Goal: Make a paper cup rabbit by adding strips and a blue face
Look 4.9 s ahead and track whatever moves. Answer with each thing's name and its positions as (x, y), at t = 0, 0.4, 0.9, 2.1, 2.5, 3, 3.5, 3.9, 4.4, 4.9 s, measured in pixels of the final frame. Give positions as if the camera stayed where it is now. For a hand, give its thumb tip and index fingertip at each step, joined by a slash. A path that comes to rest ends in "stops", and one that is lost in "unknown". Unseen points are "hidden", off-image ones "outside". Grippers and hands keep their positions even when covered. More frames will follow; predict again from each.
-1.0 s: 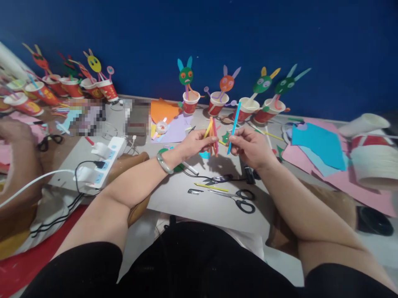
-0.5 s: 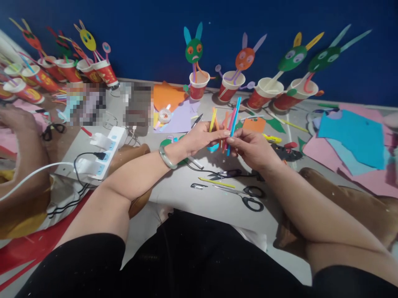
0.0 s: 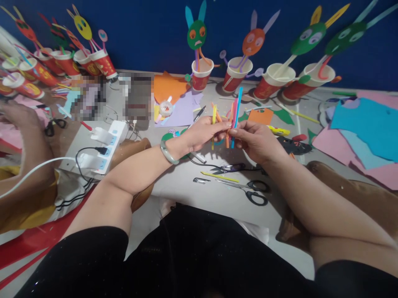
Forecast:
bunch of orange and yellow straws: (221, 127) (221, 127) (219, 130) (211, 121) (212, 120) (216, 124) (219, 124) (222, 125) (225, 130) (223, 129)
blue straw: (237, 118) (238, 117) (235, 125) (223, 117) (224, 118) (230, 122) (232, 121) (236, 120) (235, 118) (233, 118)
pink straw: (234, 116) (240, 117) (237, 122) (247, 136) (257, 121) (243, 121) (240, 122) (243, 119) (243, 120) (241, 121)
left hand: (234, 122)/(230, 130) (233, 124)/(230, 127) (238, 121)/(231, 126) (213, 109)/(211, 119) (217, 111)/(217, 120) (228, 120)/(225, 122) (228, 119)/(224, 123) (224, 114)/(227, 122) (238, 119)/(225, 132) (231, 117)/(226, 128)
right hand: (226, 131)/(236, 132) (224, 131)/(235, 133) (221, 137)/(227, 138) (230, 146)/(236, 146) (237, 133)/(244, 131) (231, 131)/(238, 134) (227, 138)/(236, 139) (229, 136)/(239, 137) (230, 138)/(238, 138) (226, 137)/(237, 137)

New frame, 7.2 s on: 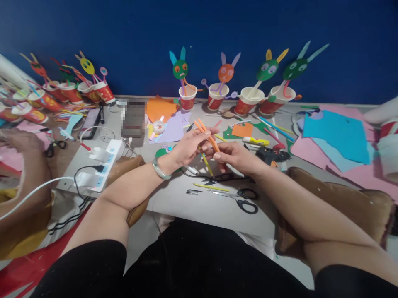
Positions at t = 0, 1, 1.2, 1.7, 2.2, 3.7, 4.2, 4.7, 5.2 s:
bunch of orange and yellow straws: (207, 137) (216, 143) (215, 144) (211, 146) (209, 148) (210, 149) (209, 150) (215, 147) (214, 148)
left hand: (212, 131)/(218, 133) (220, 135)/(216, 135) (220, 133)/(214, 138) (219, 134)/(213, 139) (222, 134)/(213, 141) (227, 139)/(213, 146) (222, 142)/(213, 148) (208, 137)/(213, 125) (213, 134)/(211, 145)
right hand: (208, 155)/(206, 157) (209, 146)/(204, 155) (209, 147)/(205, 156) (205, 152)/(206, 161) (206, 151)/(206, 163) (207, 147)/(214, 153) (204, 152)/(213, 158) (209, 145)/(218, 151) (207, 147)/(216, 152)

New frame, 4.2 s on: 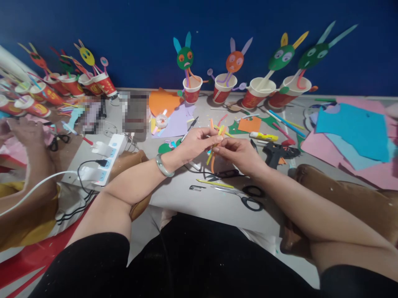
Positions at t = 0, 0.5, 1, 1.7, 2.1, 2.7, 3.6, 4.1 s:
bunch of orange and yellow straws: (215, 145) (220, 142) (219, 143) (216, 147) (216, 147) (214, 139) (210, 135) (211, 136)
thin white tape strip: hidden hidden hidden hidden hidden (245, 118) (221, 119) (214, 134)
left hand: (229, 137)/(218, 143) (213, 132)/(219, 118) (218, 129)/(216, 140) (232, 136)/(223, 146) (233, 134)/(223, 144) (219, 129)/(220, 136) (215, 123)/(215, 130) (215, 124)/(212, 132)
right hand: (209, 148)/(218, 153) (215, 140)/(223, 147) (212, 142)/(221, 148) (209, 149)/(215, 152) (208, 149)/(214, 151) (240, 122)/(241, 127) (214, 136)/(228, 142) (208, 149)/(219, 155)

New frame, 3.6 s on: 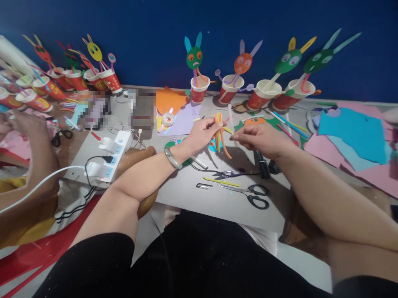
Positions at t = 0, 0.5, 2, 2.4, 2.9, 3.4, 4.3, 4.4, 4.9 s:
thin white tape strip: (231, 118) (224, 132) (228, 133) (222, 134) (227, 123) (223, 135) (222, 144) (222, 144) (222, 139)
left hand: (224, 122)/(225, 128) (224, 123)/(221, 131) (241, 138)/(230, 135) (226, 136)/(228, 133) (219, 130)/(224, 128) (228, 128)/(230, 137) (228, 126)/(241, 135) (229, 126)/(240, 135) (230, 129)/(234, 139)
right hand: (224, 135)/(237, 141) (218, 148)/(227, 153) (220, 149)/(225, 156) (220, 146)/(223, 151) (226, 137)/(229, 140) (219, 144)/(225, 147) (224, 143)/(224, 153) (225, 143)/(225, 154) (215, 150)/(221, 156)

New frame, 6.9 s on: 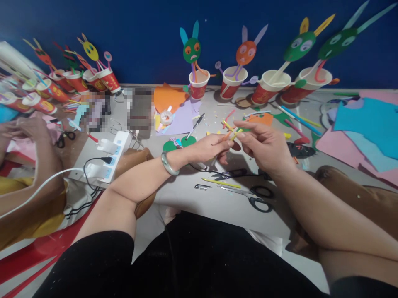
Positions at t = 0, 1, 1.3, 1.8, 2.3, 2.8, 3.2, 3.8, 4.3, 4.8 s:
bunch of orange and yellow straws: (227, 141) (220, 154) (220, 155) (221, 153) (221, 153) (221, 154) (221, 154) (222, 155) (226, 148) (226, 146)
thin white tape strip: hidden (227, 161) (227, 160) hidden hidden hidden hidden (239, 147) hidden hidden
left hand: (243, 141)/(230, 152) (247, 142)/(239, 151) (242, 144)/(242, 152) (243, 144)/(238, 151) (243, 144)/(238, 149) (238, 144)/(238, 153) (240, 144)/(237, 154) (240, 143)/(236, 152) (237, 141)/(236, 148) (237, 139)/(239, 148)
right hand: (233, 133)/(232, 129) (233, 135)/(234, 134) (236, 137)/(238, 136) (233, 138)/(238, 135) (229, 140)/(232, 129) (227, 138)/(228, 135) (229, 138)/(227, 134) (228, 136)/(236, 140) (227, 141)/(232, 127) (232, 140)/(229, 131)

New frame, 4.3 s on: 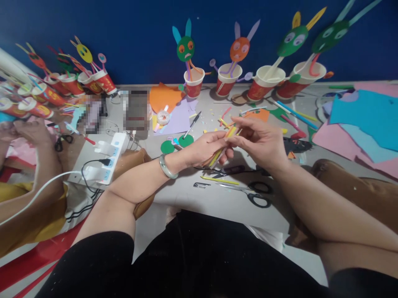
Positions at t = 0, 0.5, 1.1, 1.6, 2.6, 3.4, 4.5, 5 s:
bunch of orange and yellow straws: (223, 146) (223, 143) (222, 140) (206, 119) (223, 167) (207, 183) (201, 196) (205, 189)
left hand: (233, 138)/(233, 145) (233, 136)/(235, 145) (234, 139)/(231, 146) (210, 113)/(214, 120) (236, 169)/(224, 174) (210, 195)/(204, 194) (208, 213)/(200, 205) (216, 204)/(208, 199)
right hand: (224, 139)/(228, 125) (228, 137)/(225, 128) (226, 134)/(230, 140) (296, 100)/(292, 99) (344, 157)/(345, 156) (311, 166)/(307, 163) (163, 119)/(167, 118) (165, 115)/(167, 116)

